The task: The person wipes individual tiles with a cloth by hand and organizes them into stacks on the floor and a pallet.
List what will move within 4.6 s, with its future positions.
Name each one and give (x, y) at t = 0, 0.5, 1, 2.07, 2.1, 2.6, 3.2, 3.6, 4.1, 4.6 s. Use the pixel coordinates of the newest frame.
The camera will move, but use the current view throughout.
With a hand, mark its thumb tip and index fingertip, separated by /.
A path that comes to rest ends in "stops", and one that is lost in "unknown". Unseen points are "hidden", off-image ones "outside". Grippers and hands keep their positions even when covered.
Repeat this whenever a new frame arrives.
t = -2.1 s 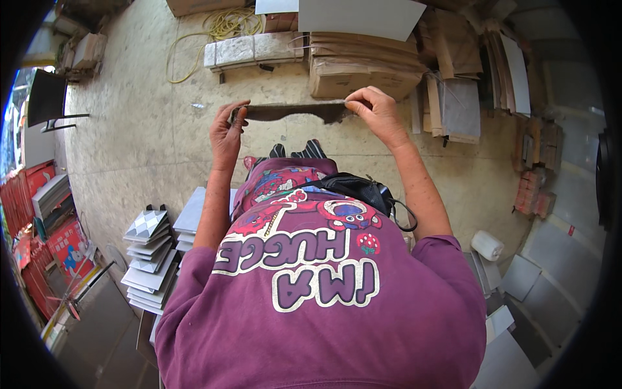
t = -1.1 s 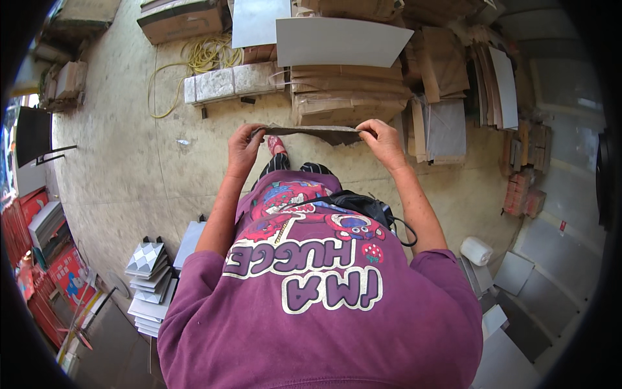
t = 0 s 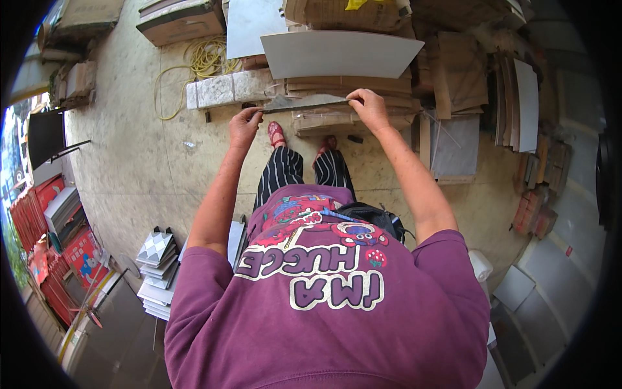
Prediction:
gray-brown cloth: (305, 102) (300, 79) (292, 34) (394, 45) (395, 45) (325, 47) (344, 55) (381, 56) (293, 44) (383, 70)
left hand: (260, 112)/(261, 108) (259, 70)/(259, 68) (242, 25)/(244, 22) (363, 33)/(362, 30) (366, 33)/(365, 30) (280, 42)/(282, 39) (308, 48)/(309, 46) (347, 48)/(348, 48) (250, 38)/(253, 36) (358, 43)/(359, 42)
right hand: (351, 101)/(351, 97) (341, 66)/(341, 65) (334, 12)/(334, 9) (434, 39)/(434, 37) (437, 39)/(438, 38) (363, 39)/(363, 37) (382, 52)/(382, 50) (419, 53)/(421, 51) (337, 39)/(337, 37) (425, 88)/(425, 85)

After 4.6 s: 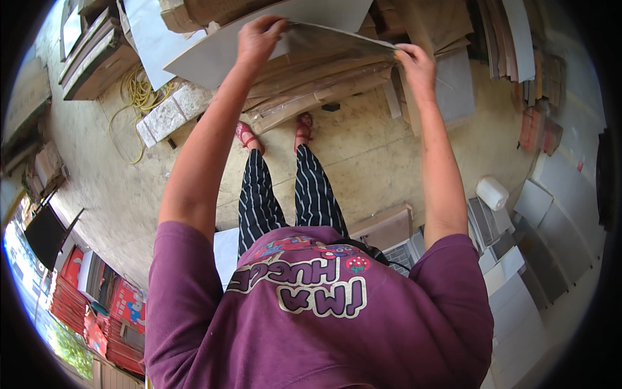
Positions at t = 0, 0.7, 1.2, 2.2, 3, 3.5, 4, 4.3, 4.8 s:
gray-brown cloth: (332, 44) (266, 96) (296, 93) (251, 123) (292, 122) (236, 174) (195, 210) (175, 225) (175, 197)
left hand: (283, 21)/(285, 18) (206, 89)/(208, 88) (283, 47)/(283, 45) (221, 98)/(221, 93) (277, 150)/(277, 145) (243, 186)/(244, 180) (212, 218)/(210, 214) (197, 228)/(193, 225) (188, 216)/(186, 215)
right hand: (398, 51)/(397, 46) (283, 131)/(282, 128) (333, 100)/(332, 97) (290, 126)/(290, 123) (309, 117)/(307, 114) (248, 177)/(248, 174) (205, 215)/(206, 209) (190, 227)/(192, 222) (184, 214)/(186, 210)

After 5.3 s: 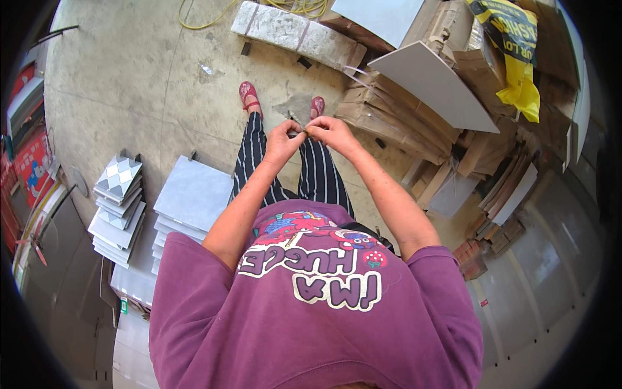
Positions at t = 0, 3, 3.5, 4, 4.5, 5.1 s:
gray-brown cloth: (294, 124) hidden (353, 156) (376, 156) (390, 143) (400, 142)
right hand: (309, 130)/(308, 130) (343, 120)/(345, 124) (385, 165)/(387, 162) (380, 183)/(370, 179) (396, 183)/(383, 175) (408, 195)/(396, 184)

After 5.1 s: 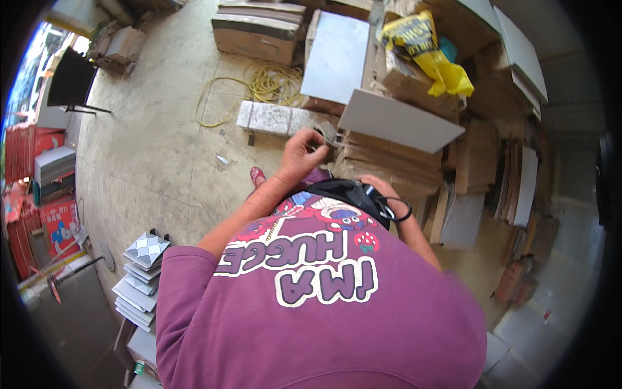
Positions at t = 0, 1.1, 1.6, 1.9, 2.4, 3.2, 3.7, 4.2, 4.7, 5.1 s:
gray-brown cloth: (325, 134) (332, 157) (337, 162) (337, 162) (336, 165) (324, 166) (336, 191) (335, 187) (337, 184) (342, 187)
black power bank with loop strap: hidden (377, 199) (378, 205) (379, 208) (383, 215) (374, 205) (365, 195) (364, 192) (364, 190) (369, 192)
left hand: (324, 148)/(319, 144) (369, 198)/(375, 183) (367, 213)/(375, 192) (364, 216)/(375, 193) (365, 219)/(376, 196) (357, 216)/(364, 187) (346, 210)/(353, 187) (347, 204)/(350, 188) (351, 201)/(352, 188) (353, 204)/(357, 190)
right hand: (363, 181)/(355, 180) (387, 214)/(384, 205) (391, 217)/(387, 214) (393, 219)/(389, 218) (399, 226)/(397, 222) (394, 198)/(388, 194) (391, 177)/(382, 173) (389, 201)/(376, 175) (374, 197)/(369, 185) (379, 199)/(373, 187)

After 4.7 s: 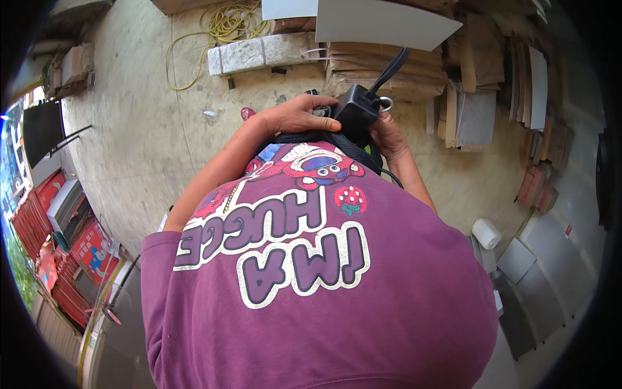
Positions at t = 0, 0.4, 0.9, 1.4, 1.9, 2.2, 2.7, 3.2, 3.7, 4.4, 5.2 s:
gray-brown cloth: (321, 111) (328, 112) (327, 112) (328, 111) (327, 111) (324, 113) (319, 113) (309, 107) (252, 89) (258, 95) (261, 85)
black power bank with loop strap: (356, 111) (362, 111) (363, 111) (364, 112) (360, 110) (356, 109) (350, 109) (343, 107) (334, 111) (353, 121) (357, 113)
left hand: (340, 128)/(341, 110) (344, 131)/(347, 111) (344, 132)/(348, 112) (343, 131)/(347, 113) (343, 127)/(343, 112) (341, 126)/(341, 114) (336, 126)/(337, 118) (323, 127)/(320, 102) (307, 107)/(311, 96) (328, 109)/(330, 98) (318, 110)/(321, 94)
right hand: (369, 117)/(361, 103) (376, 118)/(367, 104) (378, 117)/(368, 106) (379, 117)/(368, 103) (383, 118)/(367, 99) (374, 112)/(367, 98) (368, 109)/(362, 102) (356, 118)/(356, 98) (348, 134)/(345, 95) (363, 142)/(359, 107) (351, 94)/(343, 93)

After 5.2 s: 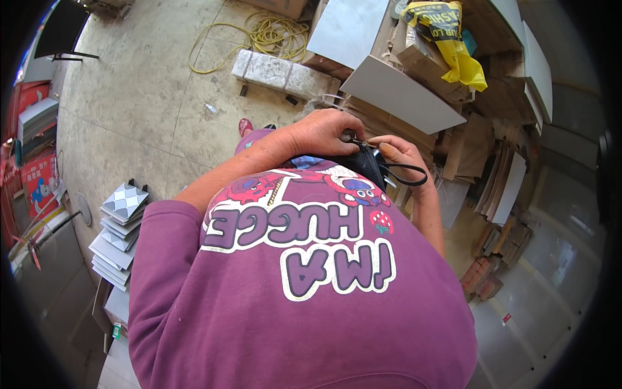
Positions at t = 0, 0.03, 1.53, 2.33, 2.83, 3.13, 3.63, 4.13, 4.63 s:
gray-brown cloth: (315, 107) (314, 107) (311, 118) (313, 127) (299, 123) (262, 125) (241, 130) (266, 127) (314, 109)
left hand: (353, 149)/(359, 137) (353, 150)/(359, 137) (360, 153)/(360, 148) (366, 154)/(365, 149) (353, 147)/(351, 142) (318, 107)/(316, 106) (284, 106)/(287, 101) (269, 105)/(266, 96) (218, 159)/(215, 157)
right hand: (382, 147)/(373, 143) (377, 146)/(370, 142) (379, 170)/(366, 156) (375, 161)/(359, 154) (368, 159)/(350, 149) (352, 134)/(338, 119) (280, 130)/(280, 117) (278, 124)/(284, 117) (334, 106)/(338, 102)

